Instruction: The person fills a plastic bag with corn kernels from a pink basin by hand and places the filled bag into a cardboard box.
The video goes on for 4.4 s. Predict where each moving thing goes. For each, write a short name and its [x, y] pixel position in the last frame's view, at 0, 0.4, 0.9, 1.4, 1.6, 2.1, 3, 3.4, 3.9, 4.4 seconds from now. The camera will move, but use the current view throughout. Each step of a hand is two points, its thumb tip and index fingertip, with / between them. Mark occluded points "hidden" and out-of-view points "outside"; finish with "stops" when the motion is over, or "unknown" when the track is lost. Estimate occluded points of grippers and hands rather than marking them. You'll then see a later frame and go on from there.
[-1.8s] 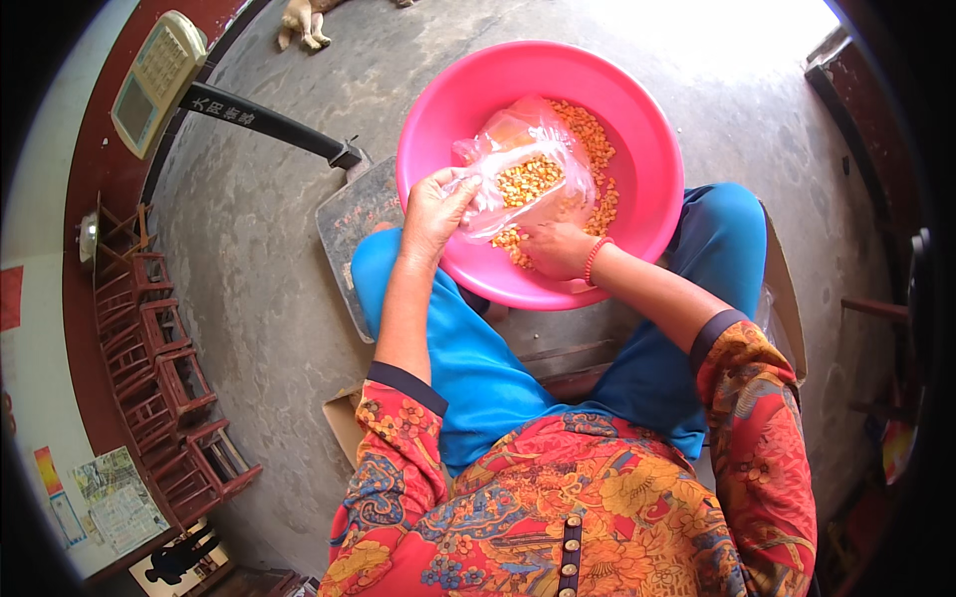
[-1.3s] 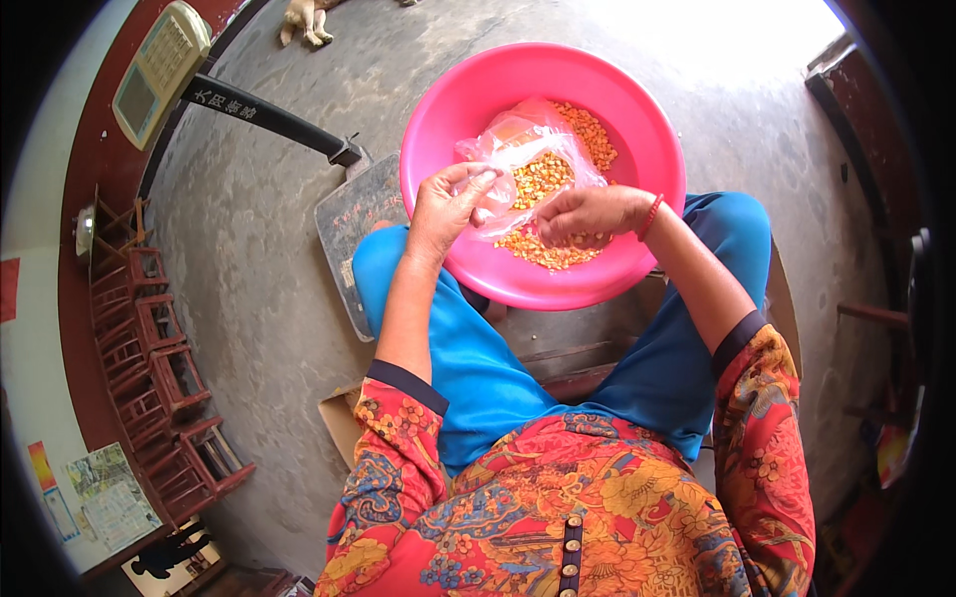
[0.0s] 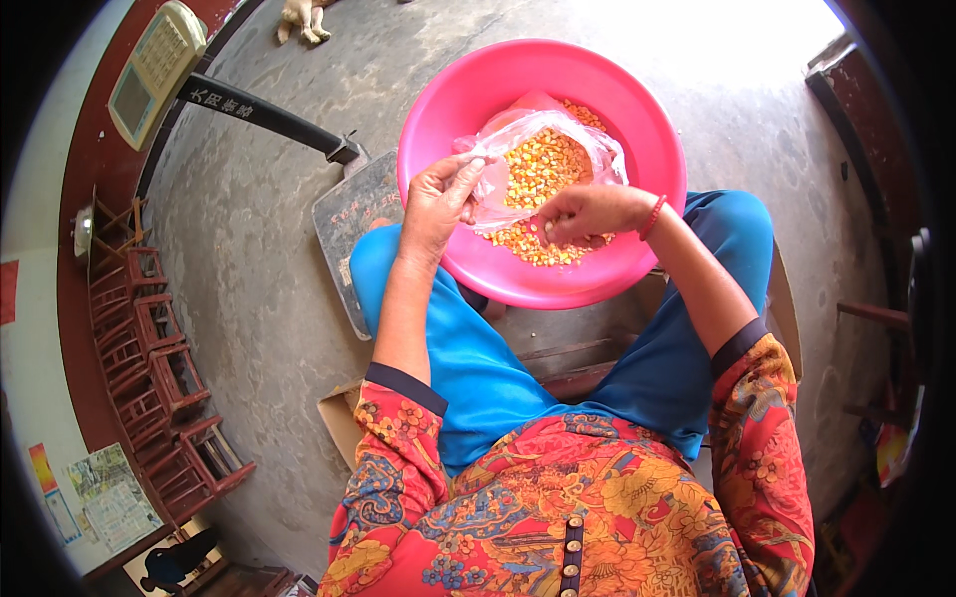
clear plastic bag with corn kernels: [545, 167] [533, 165] [501, 151] [525, 168] [524, 159] [525, 166] [508, 180] [478, 226] [366, 184] [299, 288]
left hand: [479, 165]/[493, 160] [464, 159]/[475, 153] [372, 160]/[375, 136] [420, 154]/[428, 135] [402, 161]/[408, 142] [485, 186]/[489, 150] [510, 206]/[510, 194] [511, 212]/[510, 197] [319, 150]/[353, 129] [283, 256]/[294, 251]
right hand: [550, 240]/[552, 248] [564, 194]/[546, 163] [588, 158]/[583, 165] [589, 178]/[576, 142] [612, 203]/[601, 177] [523, 211]/[519, 202] [570, 214]/[554, 174] [517, 204]/[502, 187] [556, 140]/[549, 136] [582, 165]/[573, 166]

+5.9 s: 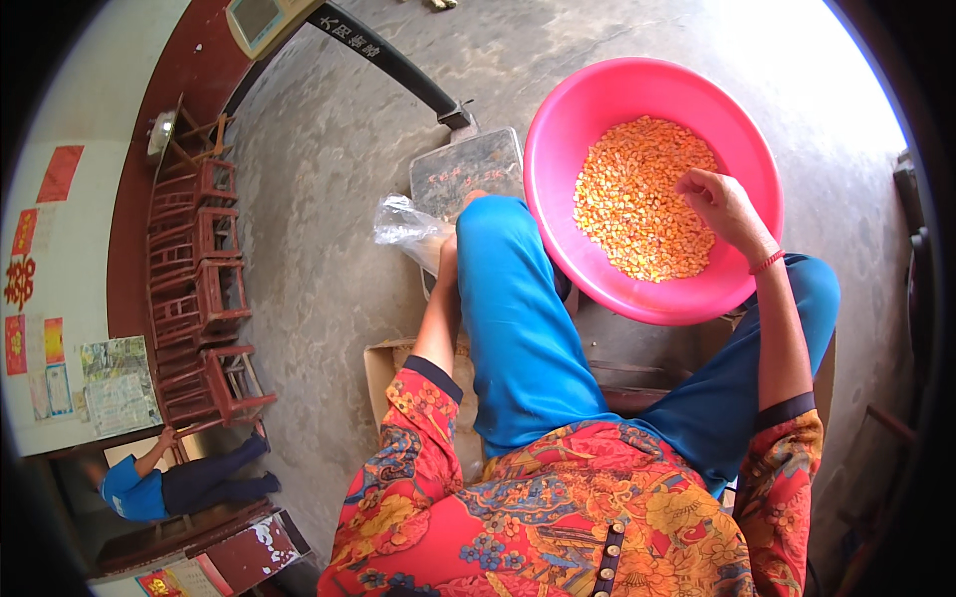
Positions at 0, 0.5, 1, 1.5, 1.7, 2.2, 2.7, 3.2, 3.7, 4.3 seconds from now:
clear plastic bag with corn kernels: [418, 236] [426, 238] [399, 222] [409, 70] [548, 78] [649, 211] [642, 223] [648, 232] [635, 213] [644, 203]
left hand: [493, 237]/[496, 232] [426, 244]/[383, 258] [363, 219]/[375, 219] [293, 60]/[308, 46] [452, 32]/[465, 28] [599, 191]/[623, 203] [597, 164]/[615, 175] [604, 164]/[622, 176] [585, 154]/[585, 138] [578, 183]/[583, 153]
right hand: [692, 197]/[687, 191] [695, 206]/[688, 201] [685, 203]/[679, 199] [687, 189]/[682, 184] [694, 172]/[689, 165] [673, 217]/[662, 208] [659, 239]/[655, 239] [624, 232]/[617, 213] [631, 214]/[616, 204] [697, 214]/[678, 189]

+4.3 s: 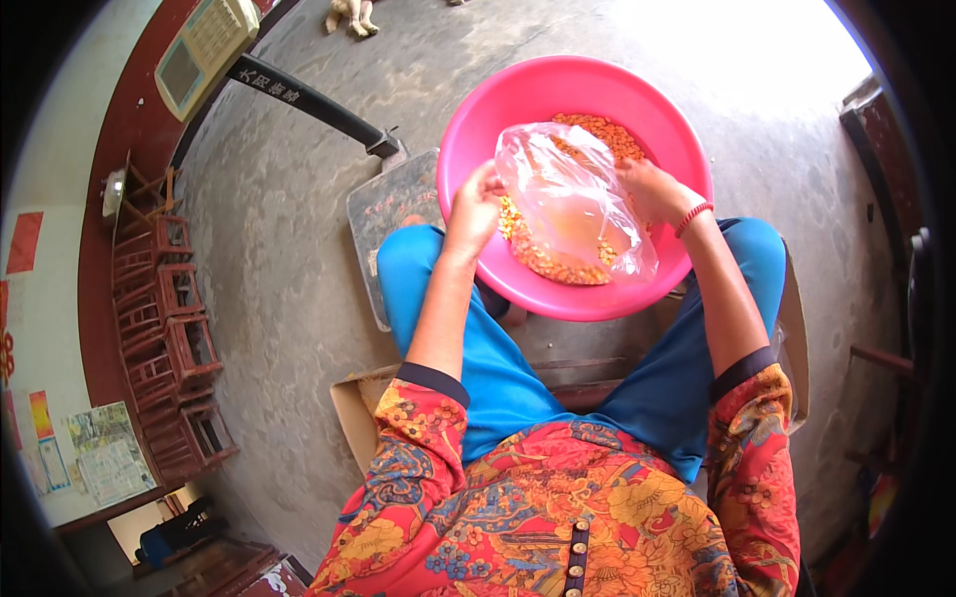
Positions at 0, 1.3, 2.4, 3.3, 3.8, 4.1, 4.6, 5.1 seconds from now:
clear plastic bag with corn kernels: [571, 201] [589, 187] [309, 270] [365, 453] [427, 439] [428, 447] hidden hidden
left hand: [500, 194]/[501, 164] [611, 225]/[604, 186] [343, 268]/[338, 223] [362, 443]/[359, 443] [452, 441]/[445, 434] [466, 449]/[465, 439] [388, 395]/[391, 396] [399, 215]/[406, 204]
right hand: [628, 202]/[606, 180] [584, 242]/[570, 217] [554, 150]/[528, 133] [654, 170]/[644, 167] [658, 177]/[651, 173] [651, 195]/[646, 193] [622, 203]/[614, 192] [807, 284]/[806, 274]

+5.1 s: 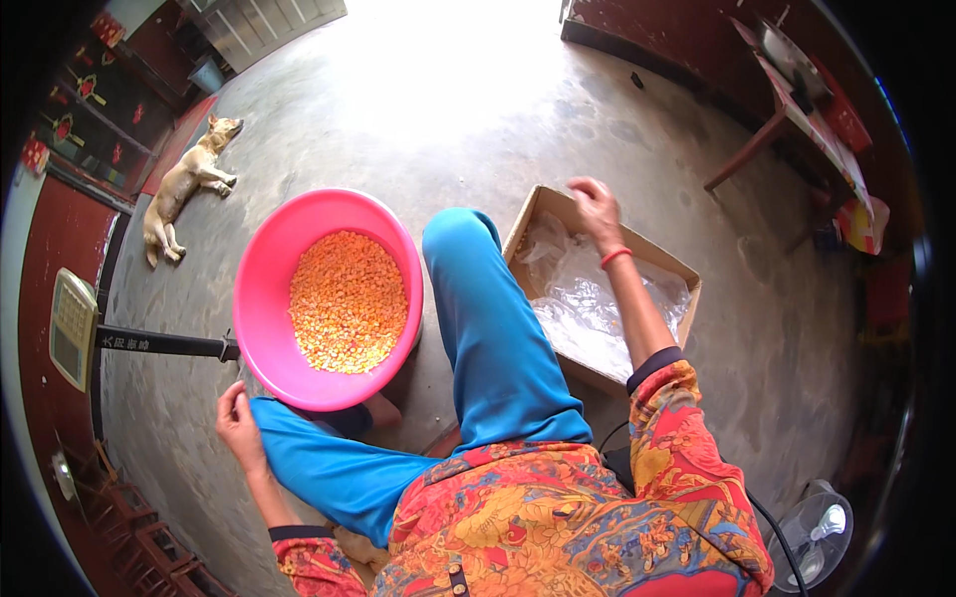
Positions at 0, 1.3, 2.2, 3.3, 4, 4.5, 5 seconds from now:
clear plastic bag: [597, 306] [591, 197] [305, 297] [325, 303] [320, 307] [316, 350] [333, 336]
left hand: [239, 397]/[240, 388] [279, 373]/[279, 364] [199, 355]/[207, 330] [304, 323]/[299, 312] [280, 326]/[275, 318] [262, 354]/[275, 362] [271, 324]/[255, 318]
right hand: [573, 198]/[567, 193] [630, 200]/[610, 190] [364, 329]/[352, 334] [304, 329]/[275, 286] [298, 321]/[254, 304] [327, 297]/[317, 294] [323, 282]/[332, 290]

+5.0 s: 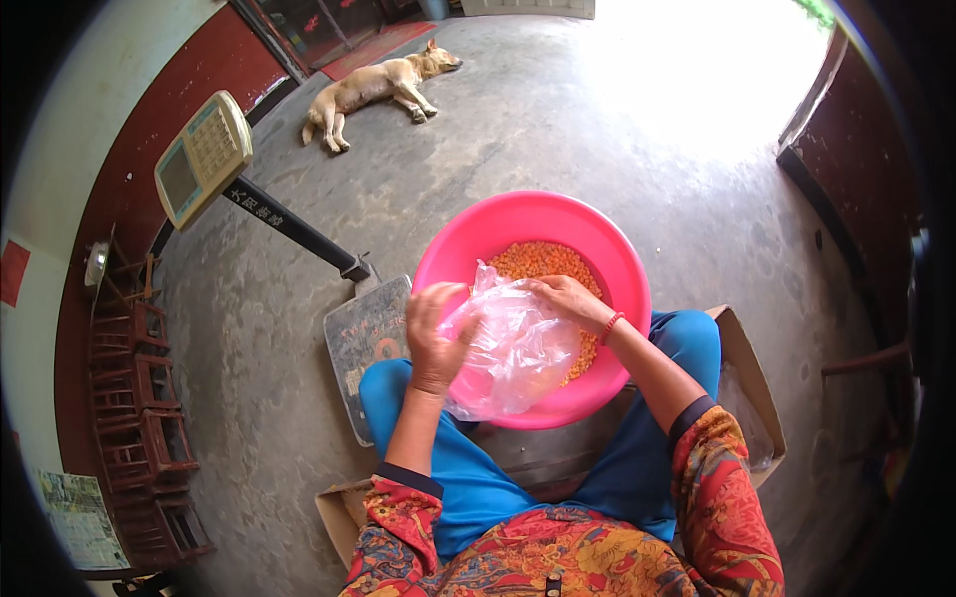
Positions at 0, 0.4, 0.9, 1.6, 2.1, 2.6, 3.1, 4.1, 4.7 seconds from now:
clear plastic bag: [511, 343] [511, 344] [520, 334] [509, 325] [523, 310] [537, 309] [534, 336] [516, 336] [521, 359]
left hand: [474, 306]/[459, 289] [466, 312]/[473, 295] [475, 324]/[484, 332] [436, 297]/[458, 302] [459, 307]/[466, 299] [505, 350]/[467, 275] [488, 328]/[489, 304] [470, 348]/[474, 327] [483, 336]/[478, 301]
right hand: [532, 288]/[528, 297] [552, 313]/[535, 282] [553, 284]/[548, 265] [528, 322]/[509, 270] [563, 248]/[560, 245] [569, 261]/[556, 244] [543, 277]/[533, 273] [541, 314]/[532, 278] [522, 310]/[517, 302]

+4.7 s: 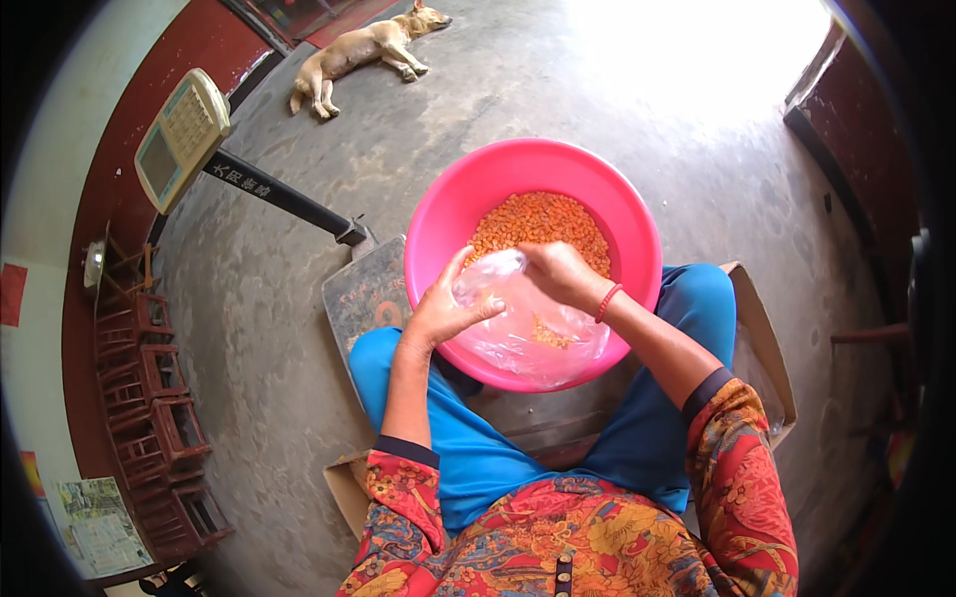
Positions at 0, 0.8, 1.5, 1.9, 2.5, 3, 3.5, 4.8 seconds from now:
clear plastic bag: [526, 316] [491, 271] [503, 251] [516, 255] [532, 256] [535, 258] [529, 253] [525, 257]
left hand: [485, 293]/[479, 256] [437, 265]/[430, 253] [449, 260]/[439, 232] [475, 257]/[464, 242] [469, 252]/[460, 250] [485, 256]/[475, 256] [478, 259]/[470, 284] [474, 260]/[466, 269]
right hand: [525, 264]/[520, 256] [553, 221]/[549, 204] [557, 299]/[561, 300] [513, 259]/[500, 237] [538, 339]/[535, 341] [546, 341]/[541, 332] [517, 252]/[511, 252] [516, 268]/[510, 268]

